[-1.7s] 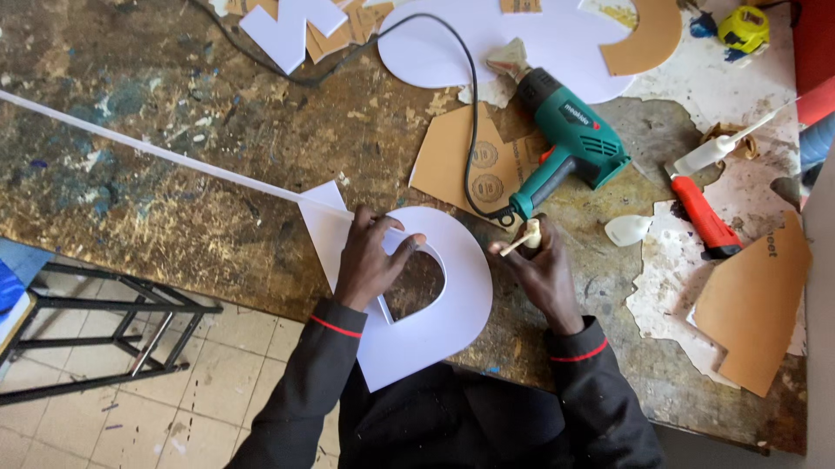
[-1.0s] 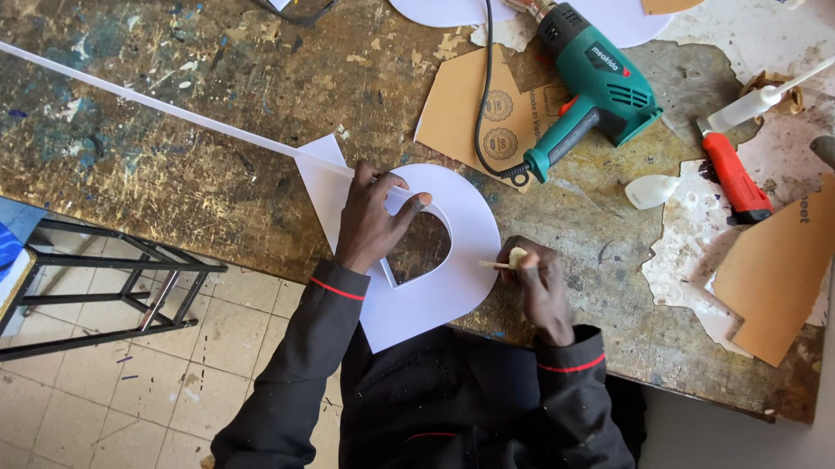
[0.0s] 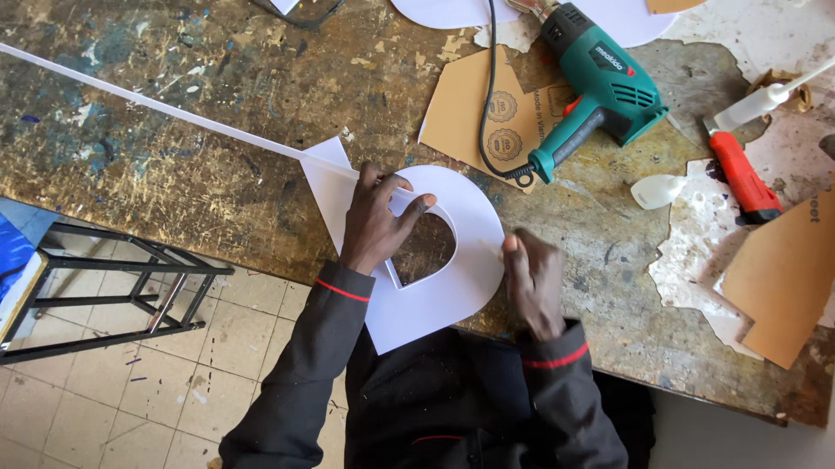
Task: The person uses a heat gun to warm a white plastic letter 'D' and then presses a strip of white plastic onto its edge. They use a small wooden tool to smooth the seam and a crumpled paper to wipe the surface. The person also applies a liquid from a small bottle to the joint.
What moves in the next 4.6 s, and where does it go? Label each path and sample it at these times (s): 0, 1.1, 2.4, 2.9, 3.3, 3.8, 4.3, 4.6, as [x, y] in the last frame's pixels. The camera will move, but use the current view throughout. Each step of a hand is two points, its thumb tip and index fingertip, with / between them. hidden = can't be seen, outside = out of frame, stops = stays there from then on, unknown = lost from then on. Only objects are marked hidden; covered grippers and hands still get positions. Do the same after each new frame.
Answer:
right hand: [512, 237]/[506, 264] [594, 235]/[582, 234] [478, 277]/[473, 268] [460, 235]/[451, 227] [472, 251]/[462, 236] [473, 259]/[440, 243] [465, 218]/[437, 225] [473, 270]/[455, 278]

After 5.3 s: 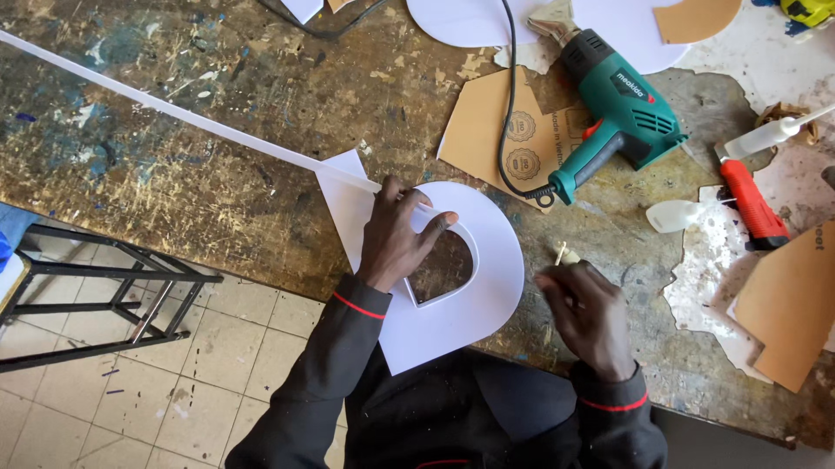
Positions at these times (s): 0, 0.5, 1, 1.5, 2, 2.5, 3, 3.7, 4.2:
teal heat gun: [625, 100] [625, 100] [625, 100] [625, 100] [625, 100] [625, 100] [625, 100] [689, 74] [685, 128]
small brown spray bottle: [583, 270] [593, 272] [708, 289] [732, 286] [718, 283] stops
long white plastic strip: [257, 143] [273, 143] [277, 148] [280, 148] [272, 150] [278, 151] [265, 143] [288, 145] [264, 137]
left hand: [452, 217]/[425, 211] [456, 215]/[430, 181] [454, 218]/[427, 200] stops
right hand: [531, 282]/[533, 275] [586, 284]/[604, 257] [691, 300]/[734, 282] [709, 313]/[714, 289] [643, 253]/[646, 246] [585, 220]/[578, 210] [599, 156]/[599, 148] [613, 159]/[633, 132] [617, 191]/[616, 166]

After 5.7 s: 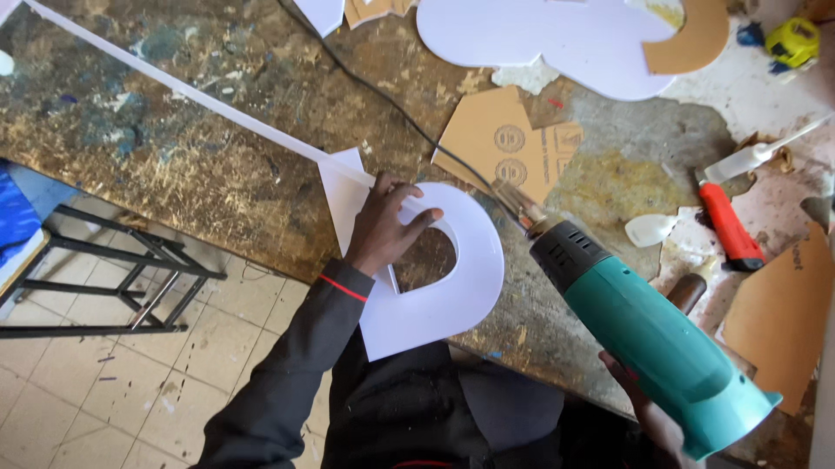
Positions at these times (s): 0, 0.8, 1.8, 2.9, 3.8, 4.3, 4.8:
teal heat gun: [646, 332] [675, 293] [690, 294] [683, 252] [628, 283] [621, 275] [630, 237]
long white plastic strip: [261, 129] [262, 124] [277, 122] stops
brown paper-backed offcut with round stamps: [488, 141] [488, 141] [488, 141] [497, 155] [473, 182] [468, 194] [461, 199]
left hand: [438, 213]/[420, 200] [431, 205]/[414, 180] [413, 234]/[403, 217] [513, 153]/[513, 110] [478, 117]/[483, 120] [477, 128]/[484, 130] [388, 261]/[382, 248]
right hand: [594, 352]/[591, 338] [627, 348]/[636, 342] [639, 345]/[649, 337] [603, 276]/[606, 276] [556, 298]/[563, 290] [609, 308]/[608, 277] [587, 280]/[590, 260]

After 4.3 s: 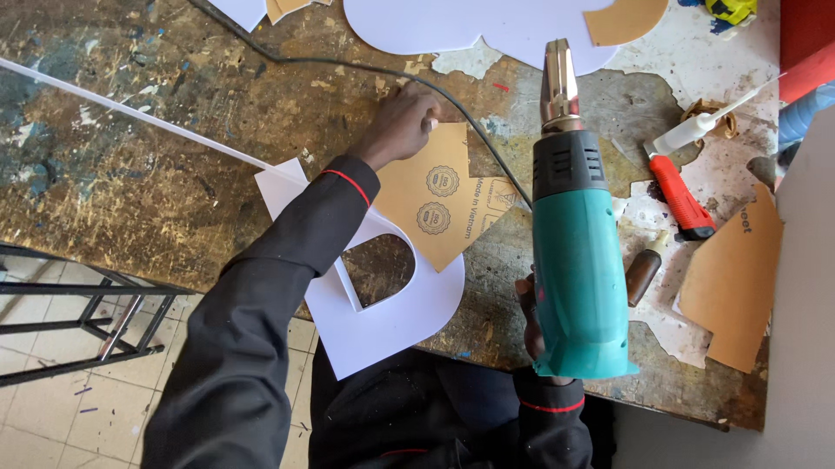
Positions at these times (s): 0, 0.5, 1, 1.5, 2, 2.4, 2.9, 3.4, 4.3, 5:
teal heat gun: [579, 263] [583, 229] [612, 228] [578, 218] [591, 219] [600, 235] [611, 238] [598, 233] [582, 227] [569, 228]
white plastic letter: [391, 310] [388, 313] [390, 314] [385, 325] [384, 324] [385, 320] [362, 332] [348, 319] [349, 316] [338, 317]
long white plastic strip: [209, 143] [209, 143] [209, 143] [209, 143] [209, 143] [187, 139] [179, 126] [196, 113] [206, 118] [206, 123]
brown paper-backed offcut with round stamps: [424, 191] [404, 217] stops
left hand: [424, 122]/[431, 123] [338, 286]/[330, 273] [355, 298]/[334, 276] [459, 376]/[464, 368] [355, 313]/[339, 302] [349, 301]/[332, 274] [323, 307]/[315, 274] [317, 288]/[312, 253] [317, 279]/[311, 252] [311, 279]/[306, 253]
right hand: [571, 296]/[569, 263] [545, 276]/[547, 254] [597, 289]/[592, 279] [573, 273]/[567, 276] [587, 269]/[586, 284] [593, 289]/[590, 278] [604, 289]/[594, 281] [589, 285]/[589, 291] [560, 287]/[576, 280] [552, 289]/[569, 284]

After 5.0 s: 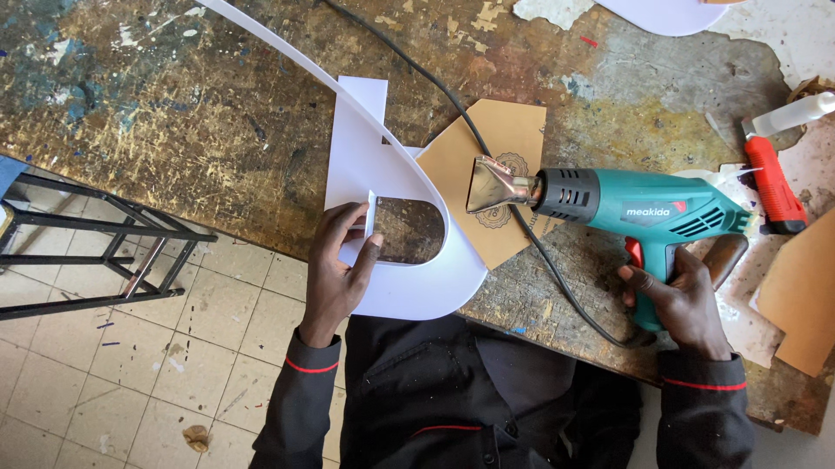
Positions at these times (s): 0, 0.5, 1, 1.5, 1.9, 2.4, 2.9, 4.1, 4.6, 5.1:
white plastic letter: [401, 279] [418, 286] [401, 282] [397, 283] [398, 282] [397, 280] [406, 281] [405, 277] [400, 276] [396, 275]
long white plastic strip: [280, 46] [289, 55] [285, 52] [290, 61] [286, 57] [286, 46] [281, 45] [283, 44] [291, 53] [294, 57]
left hand: [376, 236]/[370, 207] [404, 260]/[405, 255] [360, 206]/[365, 196] [486, 318]/[490, 294] [505, 302]/[492, 249] [496, 301]/[496, 262] [386, 230]/[380, 214] [376, 225]/[378, 186] [376, 221]/[382, 183] [373, 217]/[383, 179]

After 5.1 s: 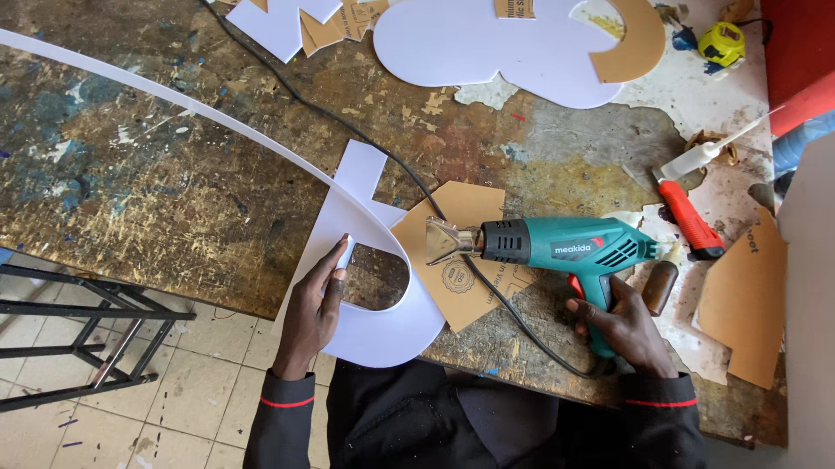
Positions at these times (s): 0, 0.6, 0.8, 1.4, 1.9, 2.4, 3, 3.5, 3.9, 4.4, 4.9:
teal heat gun: [578, 245] [578, 245] [579, 244] [578, 243] [565, 235] [599, 226] [597, 225] [607, 220] [594, 210] [569, 216] [570, 220]
white plastic letter: [367, 326] [387, 329] [353, 310] [354, 312] [353, 319] [353, 319] [353, 319] [356, 322] [359, 327] [330, 323] [346, 317]
long white plastic strip: [267, 143] [271, 144] [272, 145] [270, 144] [268, 146] [268, 146] [268, 146] [263, 148] [254, 150] [249, 153] [269, 153]
brown paper-backed offcut with round stamps: [450, 250] [450, 250] [450, 250] [450, 250] [450, 250] [448, 234] [440, 227] [438, 221] [426, 221] stops
left hand: [340, 271]/[348, 237] [378, 289]/[382, 279] [405, 296]/[399, 298] [408, 286]/[404, 299] [395, 294]/[399, 290] [458, 326]/[476, 298] [446, 302]/[456, 293] [489, 293]/[473, 246] [501, 292]/[465, 244] [397, 311]/[397, 309] [409, 293]/[401, 284]
right hand: [563, 305]/[576, 301] [567, 305]/[578, 303] [568, 301]/[574, 293] [568, 301]/[574, 292] [550, 293]/[563, 290] [565, 282]/[576, 280] [571, 282]/[576, 264] [576, 278]/[577, 254] [575, 274]/[581, 261] [570, 276]/[571, 264] [569, 278]/[569, 266]

